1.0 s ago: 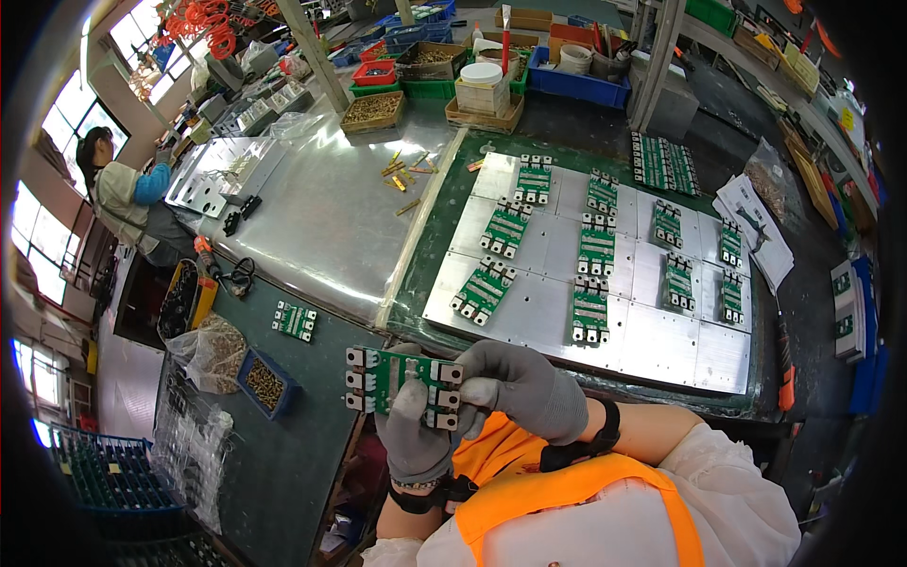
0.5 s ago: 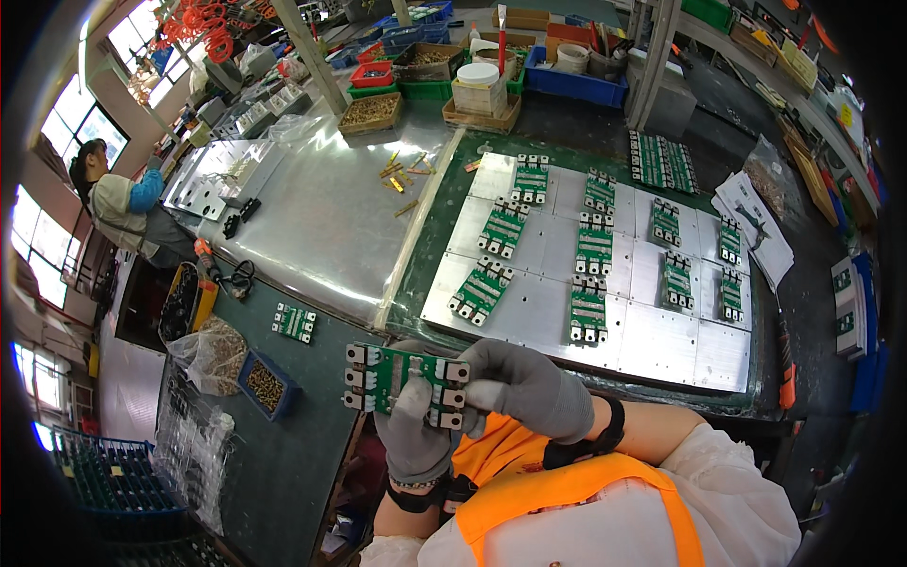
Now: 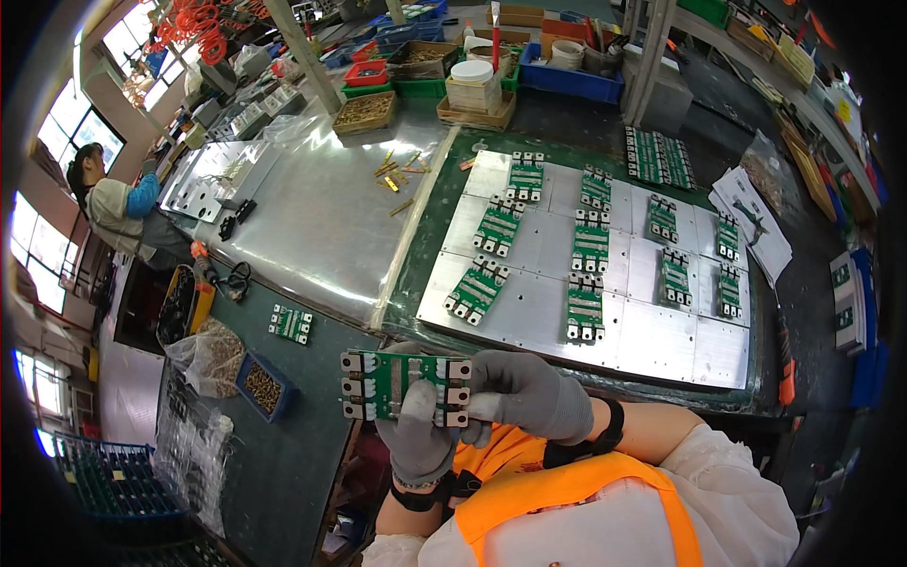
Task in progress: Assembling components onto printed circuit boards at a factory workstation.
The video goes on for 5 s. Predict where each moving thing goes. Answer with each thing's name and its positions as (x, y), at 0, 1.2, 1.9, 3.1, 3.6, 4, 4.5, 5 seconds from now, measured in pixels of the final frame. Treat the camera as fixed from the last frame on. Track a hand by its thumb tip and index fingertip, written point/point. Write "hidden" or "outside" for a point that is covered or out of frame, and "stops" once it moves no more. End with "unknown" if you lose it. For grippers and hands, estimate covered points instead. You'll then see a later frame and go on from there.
green circuit board with metal terminals: (405, 387) (664, 339) stops
green circuit board with metal terminals: (292, 325) (292, 325) (292, 325) (498, 423) (499, 428) (493, 415) (485, 400) (474, 375)
left hand: (419, 389)/(414, 345) (455, 358)/(461, 337) (297, 317)/(268, 321) (517, 426)/(526, 383) (519, 430)/(532, 385) (511, 419)/(524, 369) (490, 384)/(523, 359) (436, 344)/(496, 335)
right hand: (473, 404)/(463, 399) (685, 365)/(674, 379) (772, 308)/(750, 307) (485, 401)/(463, 365) (483, 407)/(469, 378) (490, 398)/(465, 339) (530, 381)/(509, 329) (512, 428)/(497, 395)

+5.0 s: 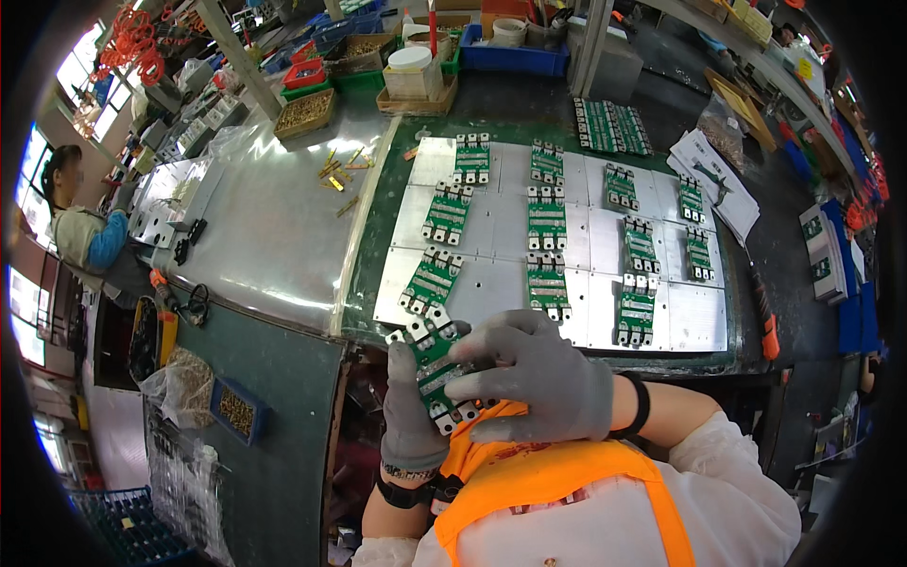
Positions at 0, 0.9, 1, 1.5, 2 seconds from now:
green circuit board with metal terminals: (441, 371) (392, 375) (394, 373) (397, 370) (360, 382)
left hand: (390, 348)/(454, 330) (339, 364)/(370, 341) (339, 362)/(372, 339) (340, 359)/(370, 335) (302, 379)/(317, 349)
right hand: (483, 426)/(461, 395) (422, 158)/(428, 143) (432, 163)/(438, 148) (398, 187)/(397, 176) (347, 212)/(351, 202)

